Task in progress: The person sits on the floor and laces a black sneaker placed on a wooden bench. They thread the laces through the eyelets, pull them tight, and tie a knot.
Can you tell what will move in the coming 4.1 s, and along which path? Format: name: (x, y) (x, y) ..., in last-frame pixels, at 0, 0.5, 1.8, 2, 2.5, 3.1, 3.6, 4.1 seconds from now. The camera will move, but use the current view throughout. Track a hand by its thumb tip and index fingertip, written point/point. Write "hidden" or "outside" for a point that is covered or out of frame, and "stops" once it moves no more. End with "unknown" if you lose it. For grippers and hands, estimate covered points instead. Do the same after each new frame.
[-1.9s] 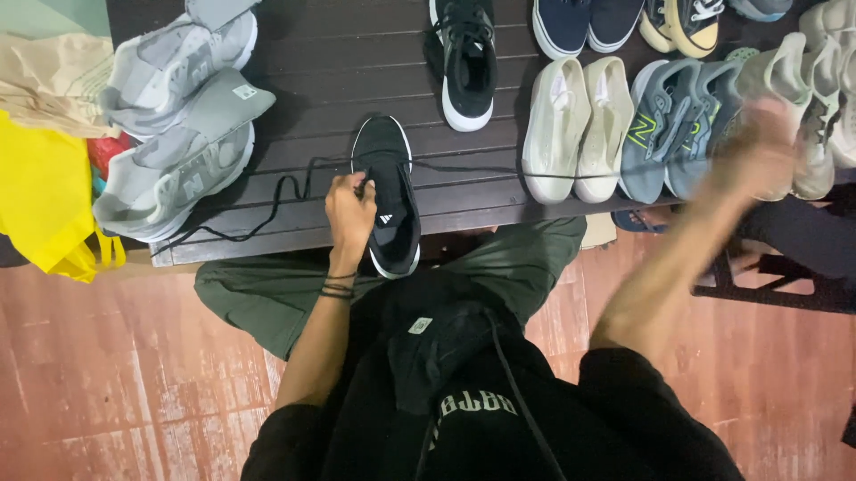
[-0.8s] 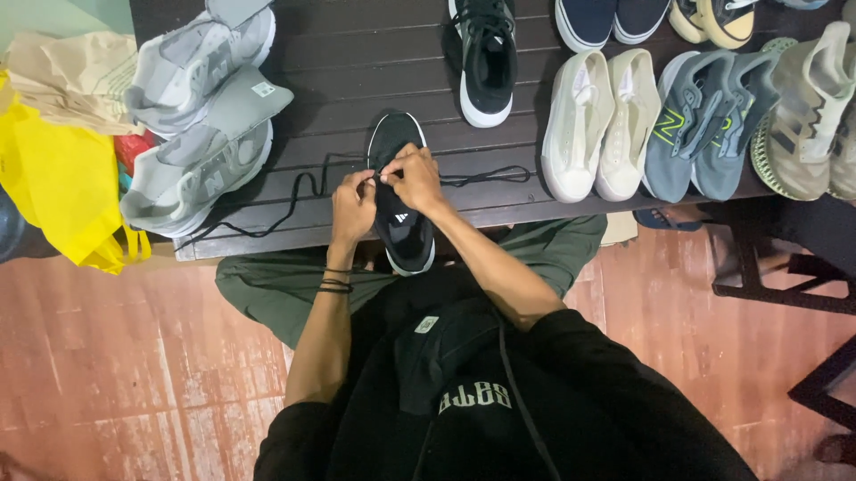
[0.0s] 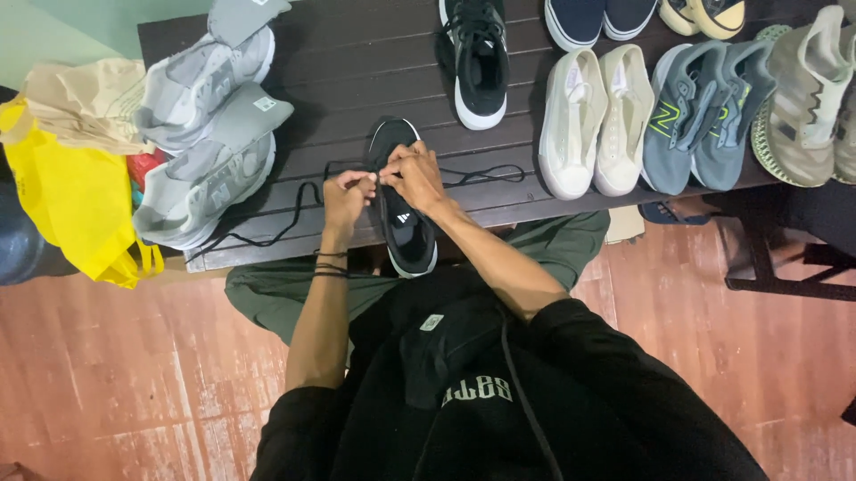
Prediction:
black shoelace: (379, 175) (375, 180) (364, 188) (363, 189) (357, 185) (340, 198) (283, 214) (443, 202)
left hand: (375, 177)/(374, 176) (192, 286)/(179, 282) (363, 189)/(363, 190) (363, 190)/(365, 191) (367, 192)/(367, 191) (254, 230)/(259, 198) (167, 239)/(133, 186) (390, 219)/(397, 193)
right hand: (381, 179)/(380, 178) (425, 197)/(434, 162) (413, 194)/(419, 167) (375, 173)/(374, 160) (338, 158)/(348, 173) (370, 182)/(367, 179) (314, 232)/(318, 234) (634, 154)/(600, 150)

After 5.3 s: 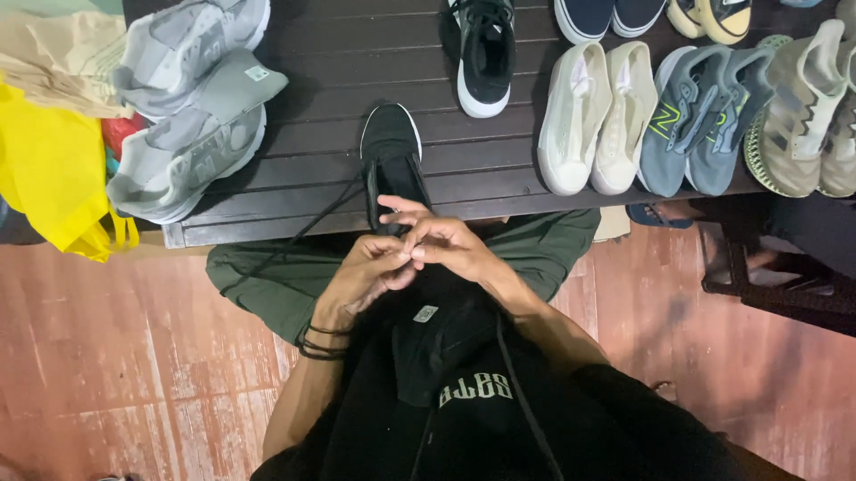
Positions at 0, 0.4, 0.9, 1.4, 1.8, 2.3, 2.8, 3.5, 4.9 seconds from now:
black sneaker with white sole: (393, 176) (393, 176) (394, 187) (395, 185) (397, 185) (393, 184) (419, 193) (427, 192) (397, 185)
black shoelace: (369, 187) (368, 188) (394, 167) (407, 164) (413, 164) (409, 161) (447, 162) (435, 171) (397, 160)
left hand: (414, 255)/(420, 255) (410, 247)/(420, 241) (397, 172)/(401, 166) (407, 161)/(409, 158) (410, 161)/(411, 161) (413, 159)/(410, 149) (396, 187)/(380, 165) (404, 203)/(404, 178) (368, 166)/(369, 170)
right hand: (412, 251)/(405, 252) (414, 243)/(408, 242) (403, 175)/(418, 153) (424, 167)/(421, 160) (423, 170)/(420, 163) (426, 153)/(424, 151) (722, 136)/(720, 137) (666, 181)/(670, 186) (424, 167)/(423, 173)

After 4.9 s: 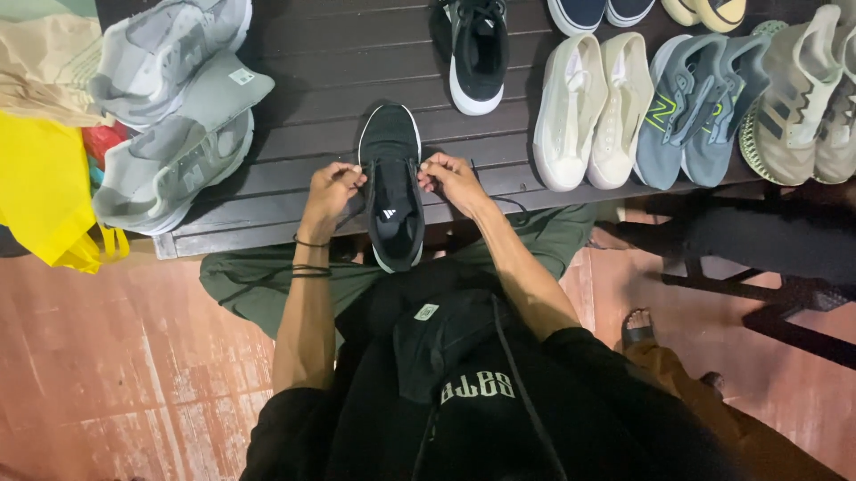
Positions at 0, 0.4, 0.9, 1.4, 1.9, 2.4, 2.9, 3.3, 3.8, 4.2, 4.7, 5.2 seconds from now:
black shoelace: (392, 160) (391, 158) (394, 166) (397, 165) (390, 156) (391, 161) (381, 166) (374, 167) (379, 171) (375, 167) (378, 163) (369, 167)
left hand: (362, 167)/(363, 170) (350, 180)/(349, 190) (149, 210)/(166, 224) (11, 235)/(40, 249) (26, 238)/(52, 257) (192, 191)/(180, 184) (367, 174)/(368, 164) (363, 174)/(366, 165) (381, 180)/(375, 169) (370, 170)/(371, 166) (157, 260)/(158, 245) (196, 271)/(166, 267)
right hand: (419, 166)/(419, 172) (449, 178)/(453, 185) (722, 159)/(705, 163) outside/(837, 182) outside (778, 129)/(769, 114) (388, 174)/(385, 170) (380, 175)/(378, 177) (388, 175)/(388, 177) (379, 176)/(381, 175) (412, 187)/(444, 133) (405, 185)/(407, 152)

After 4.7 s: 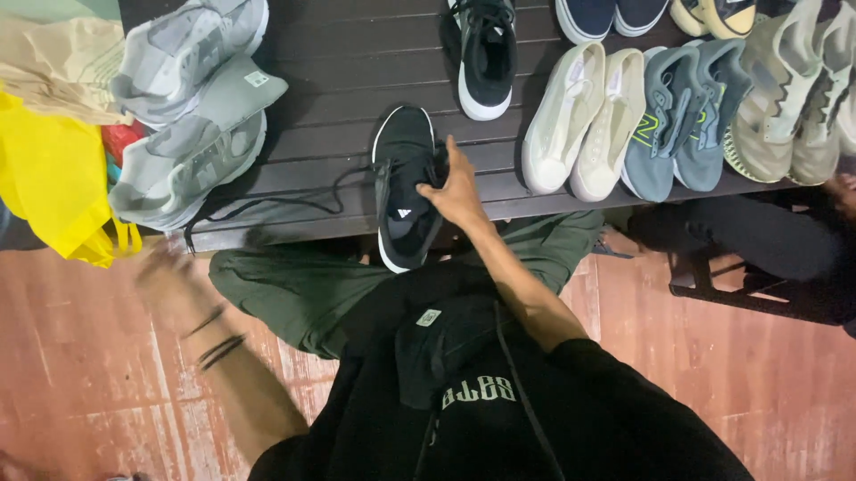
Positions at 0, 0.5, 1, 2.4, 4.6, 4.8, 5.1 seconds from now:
black sneaker with white sole: (405, 188) (393, 189) (395, 189) (394, 191) (384, 198) stops
black shoelace: (385, 166) (375, 169) (378, 169) (385, 172) (403, 169) (428, 206) (415, 230)
left hand: (167, 256)/(169, 241) (204, 268)/(176, 262) (368, 183)/(370, 180) (367, 186)/(372, 203) (346, 200)/(337, 185) (403, 217)/(425, 187) (417, 251)/(429, 231)
right hand: (417, 190)/(450, 138) (410, 187)/(413, 155) (394, 178)/(388, 169) (405, 175)/(406, 160) outside/(855, 233) (473, 268)/(465, 249) (424, 242)/(420, 234)

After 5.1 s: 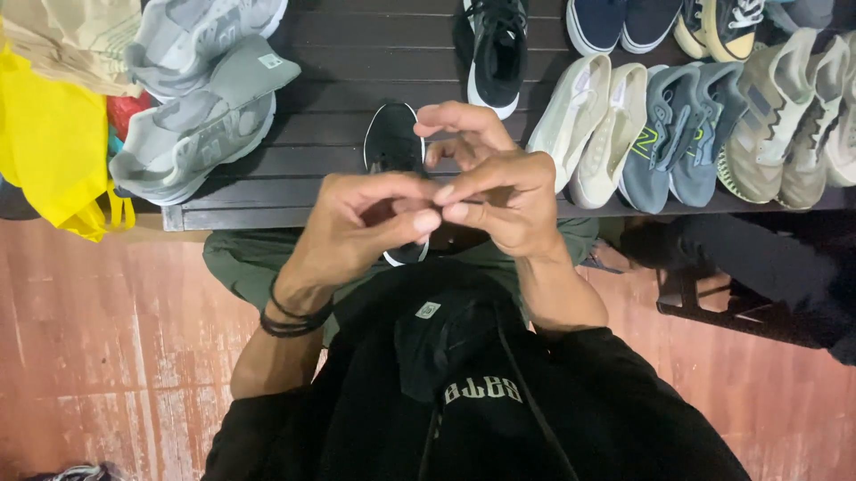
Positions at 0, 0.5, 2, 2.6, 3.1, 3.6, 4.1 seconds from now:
black shoelace: (435, 198) (363, 158) (417, 165) (425, 171) (407, 163) (399, 162) (398, 164)
left hand: (434, 219)/(447, 202) outside/(6, 364) (421, 171)/(419, 172) (382, 174)/(355, 141) (380, 167)/(375, 169) (376, 178)/(372, 178) (359, 183)/(360, 182)
right hand: (443, 209)/(441, 200) (443, 130)/(439, 127) (430, 164)/(429, 167) (760, 178)/(754, 168) (499, 152)/(497, 148) (423, 175)/(423, 175) (432, 175)/(430, 180)

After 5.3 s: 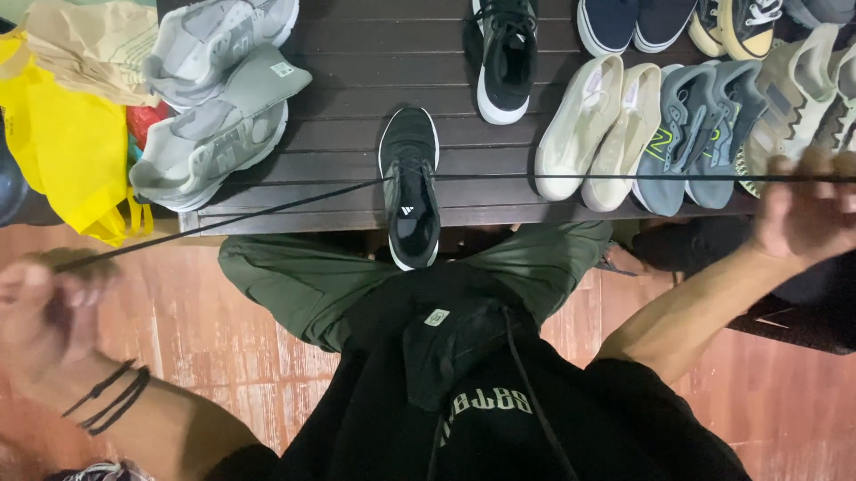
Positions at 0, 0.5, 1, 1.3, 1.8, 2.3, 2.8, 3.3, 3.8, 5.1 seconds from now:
right hand: outside/(854, 208) outside (811, 94)/(819, 91) (453, 148)/(460, 145) (399, 187)/(402, 185) (398, 188)/(401, 188) (402, 190)/(404, 189) (398, 190)/(401, 190) (397, 188)/(399, 187) (398, 187)/(396, 184)

